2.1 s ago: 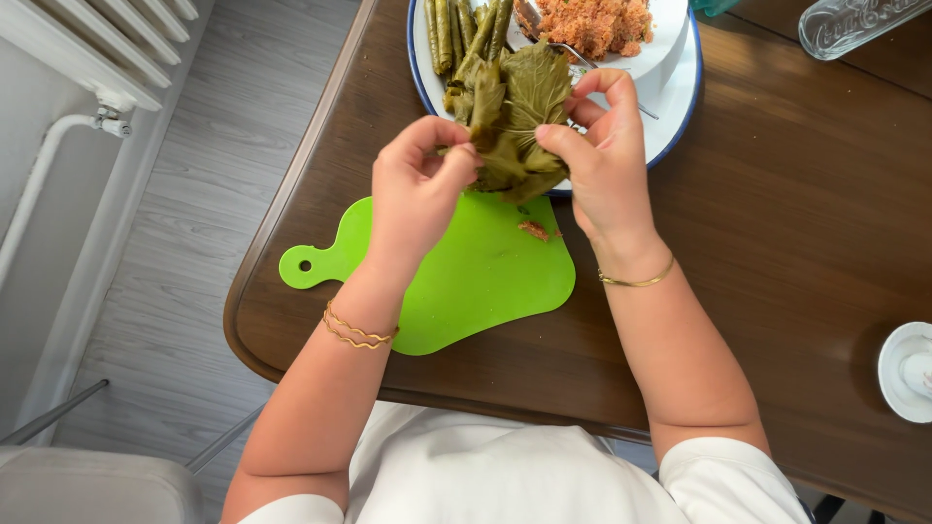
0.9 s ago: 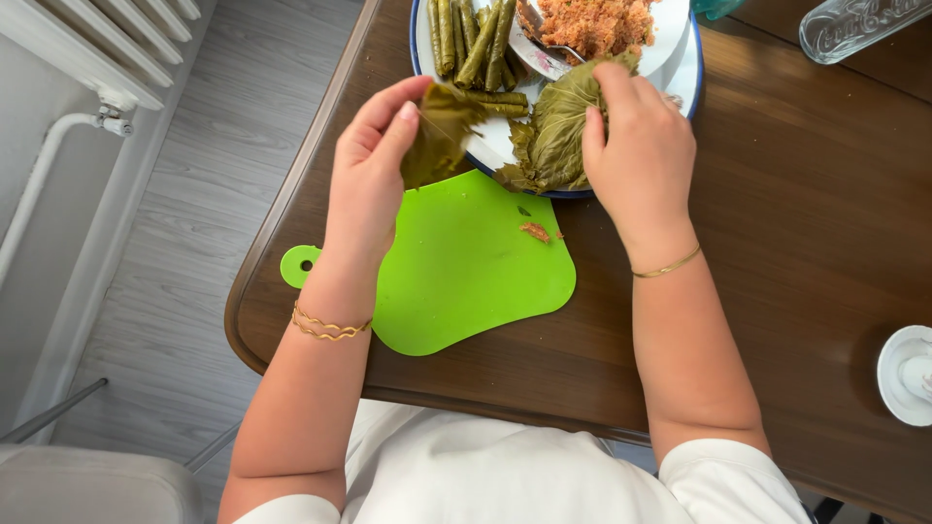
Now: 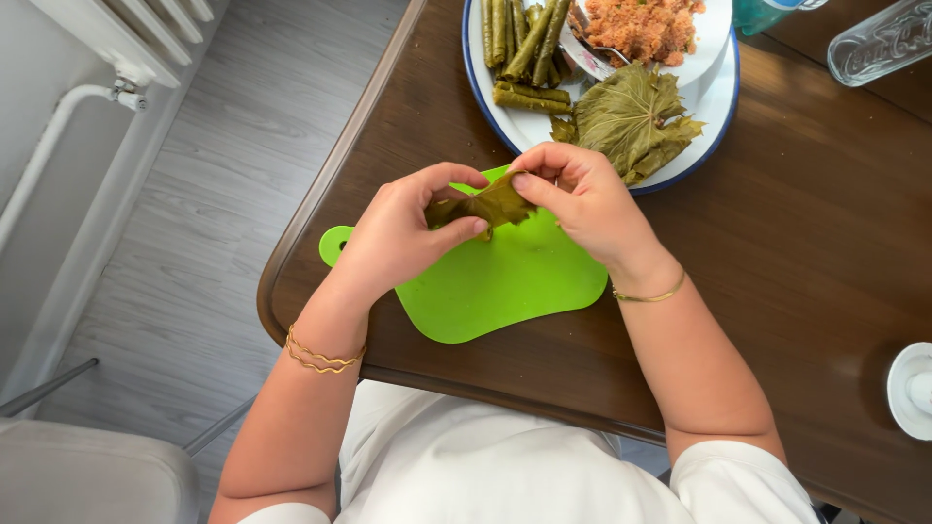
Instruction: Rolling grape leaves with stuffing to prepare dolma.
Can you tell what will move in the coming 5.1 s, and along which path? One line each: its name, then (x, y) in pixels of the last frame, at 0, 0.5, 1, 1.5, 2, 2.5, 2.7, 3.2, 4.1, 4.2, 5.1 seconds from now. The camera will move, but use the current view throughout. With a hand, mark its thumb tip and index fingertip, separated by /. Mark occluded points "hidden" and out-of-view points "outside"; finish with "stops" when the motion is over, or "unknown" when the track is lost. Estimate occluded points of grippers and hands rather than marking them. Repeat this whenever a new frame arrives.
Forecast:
single lobed grape leaf: (485, 204) (490, 189) (471, 232) (473, 247) (471, 252) (463, 241) (461, 242) (459, 239) (474, 247) stops
small strip of rice stuffing: (570, 231) (570, 231) (570, 231) (570, 231) (570, 231) (570, 231) (570, 231) (570, 231) (570, 231) (570, 231) (531, 230)
left hand: (480, 227)/(480, 185) (470, 188)/(467, 179) (448, 295)/(453, 274) (444, 321)/(459, 289) (421, 287)/(411, 272) (429, 238)/(413, 235) (422, 231)/(414, 231) (414, 222)/(412, 206) (464, 275)/(465, 247) (467, 275)/(466, 249) (448, 270)/(450, 246)
right hand: (518, 181)/(507, 178) (534, 159)/(527, 151) (539, 276)/(518, 267) (532, 297)/(516, 280) (517, 311)/(526, 286) (468, 351)/(446, 290) (468, 355)/(448, 291) (467, 355)/(446, 292) (593, 235)/(594, 234) (587, 235)/(589, 232) (544, 235)/(540, 230)

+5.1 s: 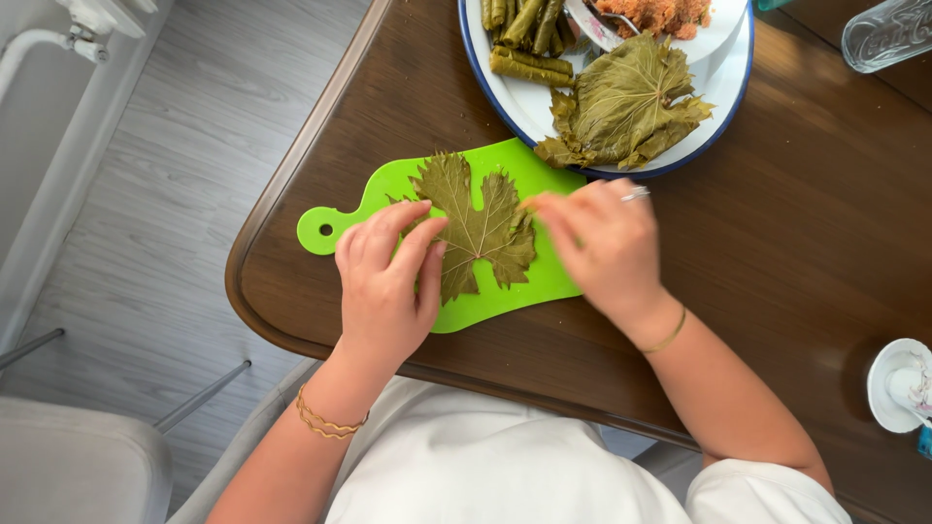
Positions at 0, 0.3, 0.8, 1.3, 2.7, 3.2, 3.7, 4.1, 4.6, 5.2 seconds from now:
small strip of rice stuffing: (529, 205) (469, 251) (473, 250) hidden hidden (472, 246) stops
left hand: (437, 247)/(440, 222) (440, 247)/(443, 227) (448, 252)/(447, 231) (479, 241)/(502, 198) (513, 185)/(524, 150) (464, 240)/(468, 221) (469, 244)/(465, 217) (435, 247)/(429, 225) (443, 266)/(436, 243) (443, 262)/(433, 240)
right hand: (541, 211)/(537, 206) (482, 260)/(475, 243) (482, 266)/(474, 228) (529, 206)/(537, 170) unknown

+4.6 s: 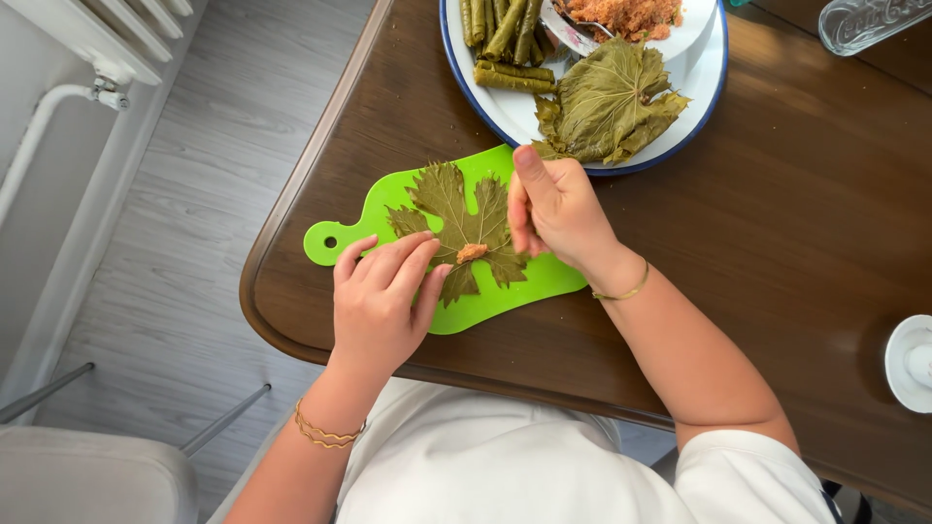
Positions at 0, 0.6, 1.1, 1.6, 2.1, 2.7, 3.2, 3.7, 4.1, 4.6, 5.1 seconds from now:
small strip of rice stuffing: (472, 252) (472, 252) (472, 252) (472, 252) (472, 252) (472, 252) (480, 248) (471, 255) (471, 258) (458, 256) (452, 259)
left hand: (442, 266)/(434, 245) (441, 263)/(430, 243) (443, 262)/(432, 243) (444, 261)/(433, 241) (445, 263)/(435, 241) (446, 263)/(437, 240) (472, 264)/(470, 238) (465, 265)/(459, 248) (461, 263)/(464, 249) (443, 274)/(436, 242) (439, 273)/(431, 244)
right hand: (526, 154)/(520, 227) (524, 162)/(534, 215) (532, 218)/(535, 182) (545, 211)/(547, 182) (557, 205)/(552, 189) (579, 206)/(572, 183) (506, 250)/(499, 230) (485, 259)/(479, 239) (478, 265)/(468, 244) (476, 262)/(462, 241) (467, 266)/(458, 249)

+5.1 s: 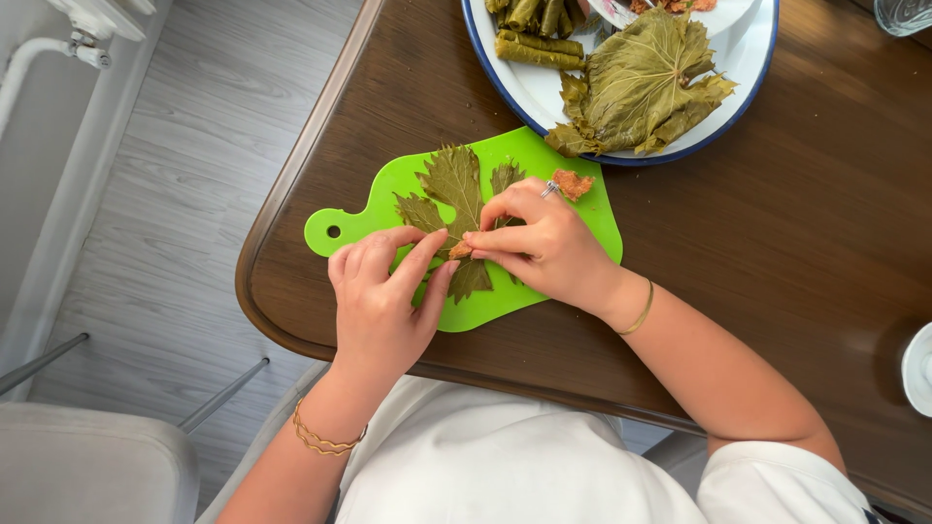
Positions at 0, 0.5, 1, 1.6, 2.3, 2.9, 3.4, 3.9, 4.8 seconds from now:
small strip of rice stuffing: (462, 250) (463, 250) (484, 241) (493, 239) (474, 251) (481, 239) (475, 245) (486, 243) (496, 236)
left hand: (448, 265)/(440, 235) (447, 265)/(439, 235) (475, 285)/(475, 238) (487, 296)/(483, 237) (434, 266)/(434, 215) (425, 268)/(437, 233) (451, 266)/(450, 250) (454, 262)/(457, 248) (503, 264)/(501, 228)
right hand: (477, 258)/(468, 241) (480, 262)/(466, 234) (497, 253)/(489, 237) (508, 247)/(502, 234) (499, 251)/(492, 238) (476, 266)/(462, 247) (497, 251)/(488, 236) (517, 245)/(512, 230) (518, 243)/(520, 234)

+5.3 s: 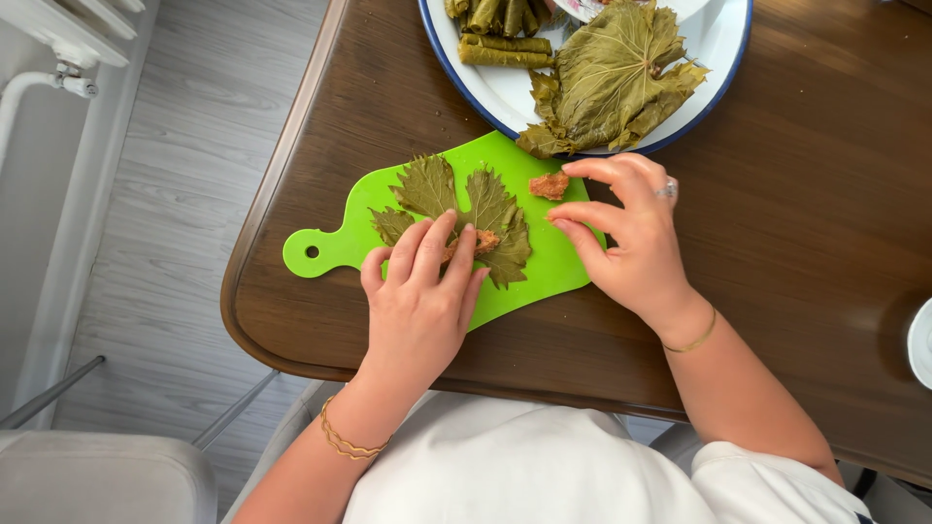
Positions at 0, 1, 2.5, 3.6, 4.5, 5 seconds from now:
single lobed grape leaf: (454, 218) (454, 218) (454, 218) (434, 220) stops
small strip of rice stuffing: (478, 242) (463, 247) (466, 242) (436, 254) stops
left hand: (478, 270)/(470, 230) (447, 268)/(458, 240) (463, 263)/(455, 236) (430, 272)/(422, 261) stops
right hand: (558, 226)/(557, 220) (483, 254)/(478, 238) (512, 252)/(485, 238) (456, 258)/(454, 249) (457, 269)/(455, 262) (456, 263)/(446, 256)

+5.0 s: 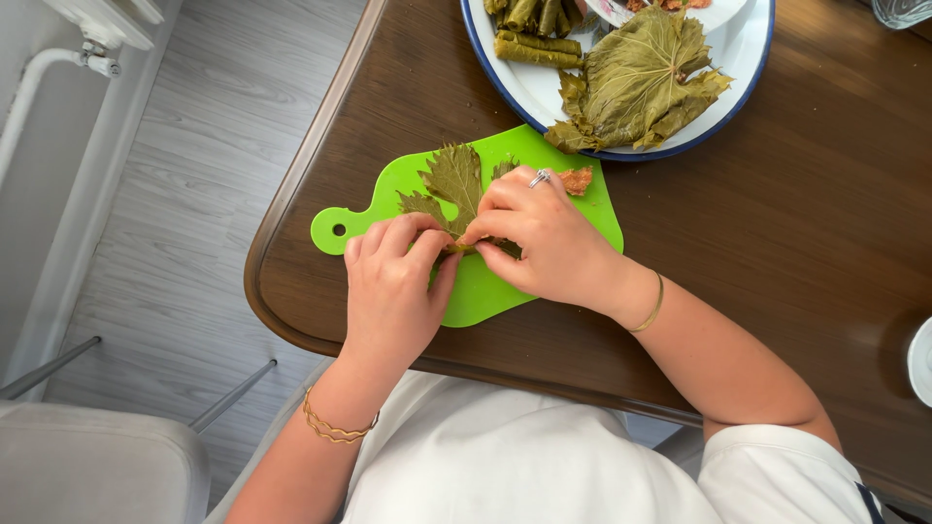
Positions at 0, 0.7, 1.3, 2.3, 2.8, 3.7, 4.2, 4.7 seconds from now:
small strip of rice stuffing: (465, 242) (473, 244) (472, 245) (490, 235) (503, 228) hidden hidden hidden
left hand: (453, 259)/(448, 246) (452, 261)/(449, 249) (454, 260)/(449, 250) (475, 268)/(472, 235) (479, 259)/(492, 230) (511, 275)/(504, 225) (511, 273)/(499, 225) (503, 272)/(498, 225)
right hand: (483, 250)/(475, 243) (477, 263)/(470, 246) (482, 255)/(480, 244) (490, 209)/(493, 186) (541, 275)/(532, 261) (539, 202)/(517, 187) (531, 224)/(524, 213) (516, 229)/(500, 210)

